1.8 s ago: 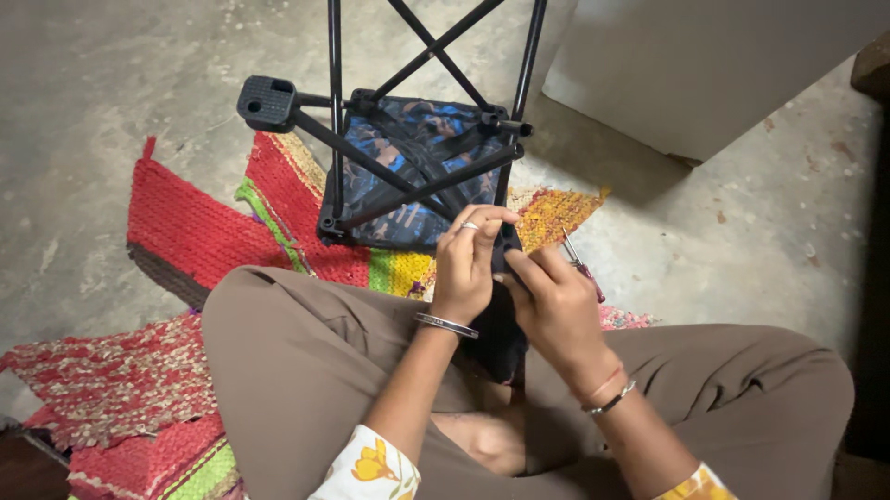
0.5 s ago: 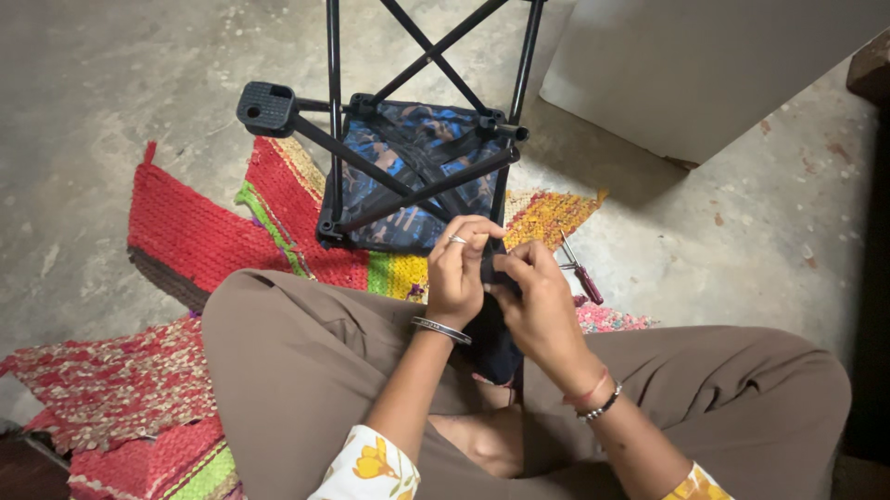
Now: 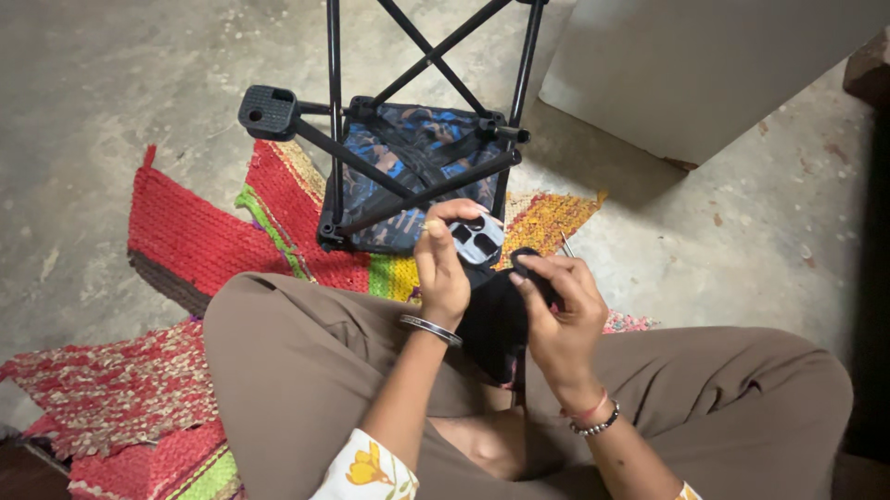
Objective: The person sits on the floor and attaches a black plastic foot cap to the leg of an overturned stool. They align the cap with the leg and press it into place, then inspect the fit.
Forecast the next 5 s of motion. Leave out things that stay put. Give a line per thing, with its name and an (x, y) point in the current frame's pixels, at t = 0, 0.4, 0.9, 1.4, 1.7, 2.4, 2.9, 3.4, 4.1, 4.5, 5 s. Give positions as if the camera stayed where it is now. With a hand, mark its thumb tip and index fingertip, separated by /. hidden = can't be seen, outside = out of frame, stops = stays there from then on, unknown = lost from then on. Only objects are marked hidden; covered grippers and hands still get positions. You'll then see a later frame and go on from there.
black plastic foot cap: (476, 240) (481, 239) (495, 245) (501, 246) (513, 250) (493, 263) (473, 261) (500, 257) (503, 250) stops
black cloth: (495, 319) (498, 321) (502, 320) (503, 321) (506, 321) (506, 325) (490, 337) (493, 327) (506, 323) (509, 323) (517, 315)
left hand: (432, 224)/(472, 216) (435, 227)/(479, 211) (457, 233)/(493, 216) (468, 232)/(499, 218) (479, 232)/(511, 219) (488, 227)/(486, 213) (469, 228)/(464, 216) (488, 227)/(505, 228) (477, 224)/(503, 238) (487, 228)/(506, 236) (487, 234)/(504, 241)
right hand: (517, 277)/(525, 257) (518, 283)/(526, 262) (526, 284)/(535, 272) (527, 283)/(536, 272) (527, 280)/(539, 267) (516, 286)/(525, 268) (483, 286)/(486, 272) (524, 274)/(523, 273) (539, 270)/(530, 256) (530, 269)/(534, 253) (525, 265)/(526, 249)

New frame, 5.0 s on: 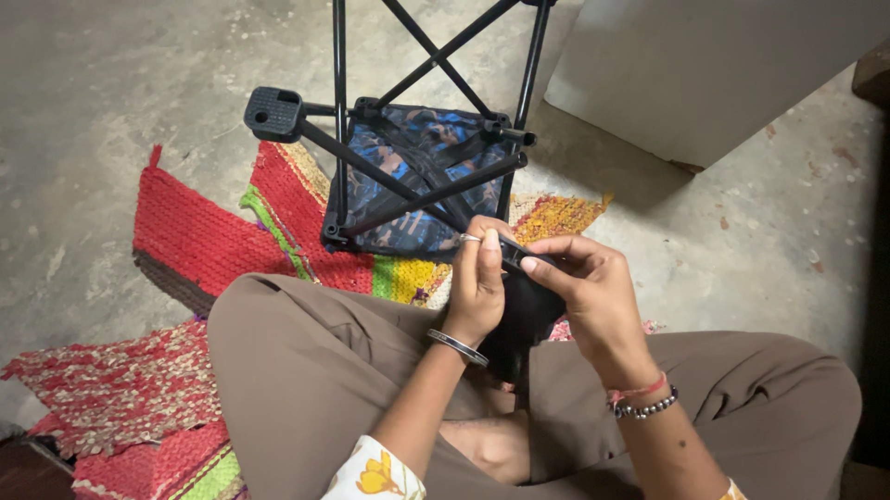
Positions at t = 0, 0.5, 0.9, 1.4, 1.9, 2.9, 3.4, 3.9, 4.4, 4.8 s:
black cloth: (521, 317) (521, 318) (519, 318) (520, 317) (525, 318) (522, 328) (538, 307) (515, 315) stops
right hand: (529, 267)/(530, 251) (531, 261)/(534, 245) (537, 251)/(546, 244) (542, 261)/(554, 242) (544, 255)/(563, 232) (545, 269)/(546, 257) (590, 263)/(607, 242) (541, 264)/(548, 247) (538, 266)/(542, 236) (535, 267)/(544, 238)

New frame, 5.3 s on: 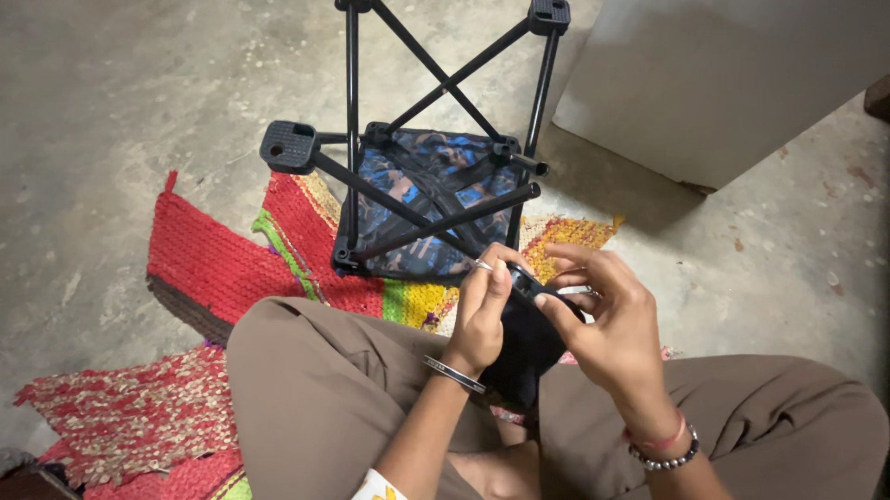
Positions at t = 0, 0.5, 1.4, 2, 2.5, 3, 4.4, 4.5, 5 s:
black plastic foot cap: (521, 281) (531, 282) (504, 288) (507, 284) (496, 293) (495, 295) (495, 297) (494, 297) (496, 286)
black cloth: (530, 347) (531, 352) (514, 356) (509, 362) (515, 348) (512, 353) stops
left hand: (499, 262)/(524, 272) (521, 270)/(531, 270) (493, 249)/(518, 260) (503, 255)/(519, 255) (483, 246)/(499, 237) (481, 250)/(497, 238) (482, 257)/(488, 247) (483, 260)/(488, 250) (479, 250)/(480, 234)
right hand: (543, 301)/(551, 254) (551, 289)/(559, 289) (537, 294)/(520, 283) (537, 314)/(519, 304) (533, 294)/(546, 263) (530, 303)/(536, 282) (508, 306)/(525, 281) (509, 308)/(516, 306) (509, 302)/(519, 300)

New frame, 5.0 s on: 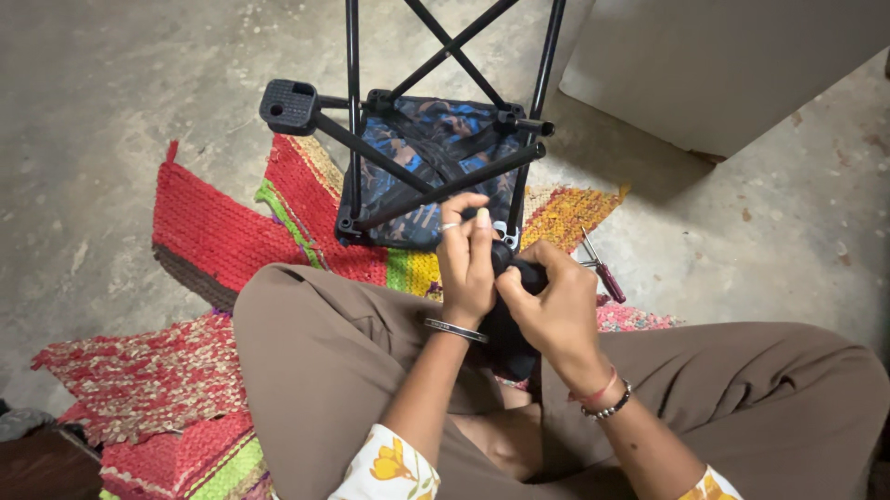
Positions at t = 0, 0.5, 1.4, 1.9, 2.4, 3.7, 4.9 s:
left hand: (481, 218)/(481, 202) (488, 216)/(497, 247) (477, 207)/(492, 242) (471, 209)/(485, 243) (477, 205)/(501, 243) (454, 219)/(495, 252) (467, 228)/(494, 249)
right hand: (511, 271)/(521, 268) (514, 286)/(522, 274) (514, 275)/(521, 263) (546, 264)/(547, 247) (537, 254)/(542, 242) (549, 273)/(547, 253) (514, 279)/(534, 248)

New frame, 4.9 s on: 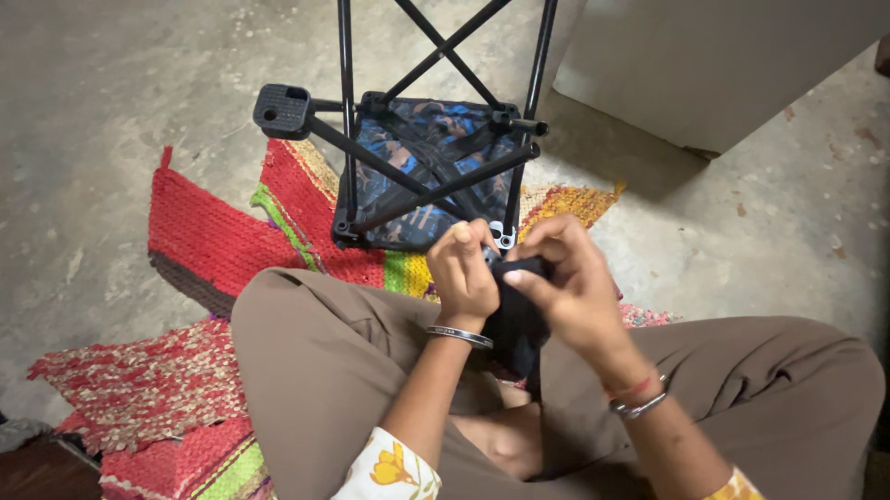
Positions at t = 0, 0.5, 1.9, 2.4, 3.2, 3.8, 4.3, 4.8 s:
black plastic foot cap: (491, 260) (493, 258) (478, 261) (488, 262) (491, 258) (474, 251) (515, 251) (512, 258)
black cloth: (517, 319) (513, 320) (499, 326) (506, 328) (508, 331) (504, 318) (516, 314) (516, 323)
left hand: (462, 226)/(489, 247) (467, 229)/(490, 252) (419, 218)/(474, 245) (435, 219)/(485, 235) (444, 216)/(487, 242) (412, 201)/(465, 233) (512, 211)/(527, 224) (499, 211)/(519, 234)
right hand: (509, 278)/(529, 246) (520, 275)/(521, 245) (508, 290)/(494, 268) (516, 274)/(500, 261) (528, 282)/(508, 263) (535, 287)/(516, 276) (544, 256)/(545, 237) (536, 260)/(534, 244)

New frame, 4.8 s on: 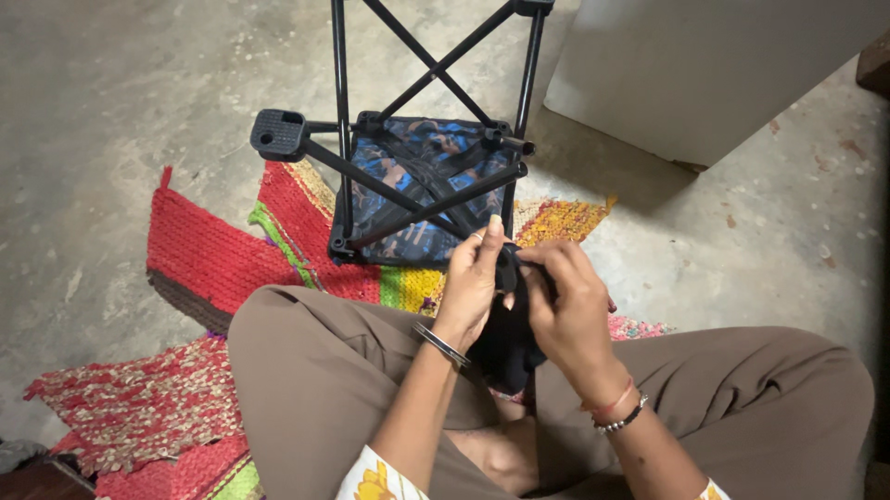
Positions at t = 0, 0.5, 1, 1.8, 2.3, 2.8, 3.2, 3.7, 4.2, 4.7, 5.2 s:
black plastic foot cap: (505, 269) (496, 269) (496, 267) (498, 255) (509, 258) (507, 258) (512, 260) (508, 250) (531, 255) (517, 246) (534, 249)
black cloth: (509, 333) (502, 335) (509, 324) (503, 341) (513, 329) (511, 331) (519, 325) (514, 332) (524, 328) (519, 324) (532, 322)
left hand: (492, 223)/(512, 246) (490, 218)/(504, 247) (485, 220)/(504, 250) (480, 222)/(498, 235) (503, 231)/(518, 231) (496, 230)/(511, 242) (499, 235)/(509, 241) (481, 227)/(502, 241) (512, 240)/(522, 247) (494, 231)/(505, 237) (529, 244)/(525, 233)
right hand: (528, 271)/(525, 255) (534, 283)/(513, 261) (543, 263)/(535, 247) (493, 291)/(507, 264) (529, 271)/(534, 257) (528, 274)/(525, 256) (532, 263)/(531, 250) (519, 281)/(518, 268) (552, 253)/(552, 247) (543, 274)/(548, 265) (558, 250)/(559, 240)

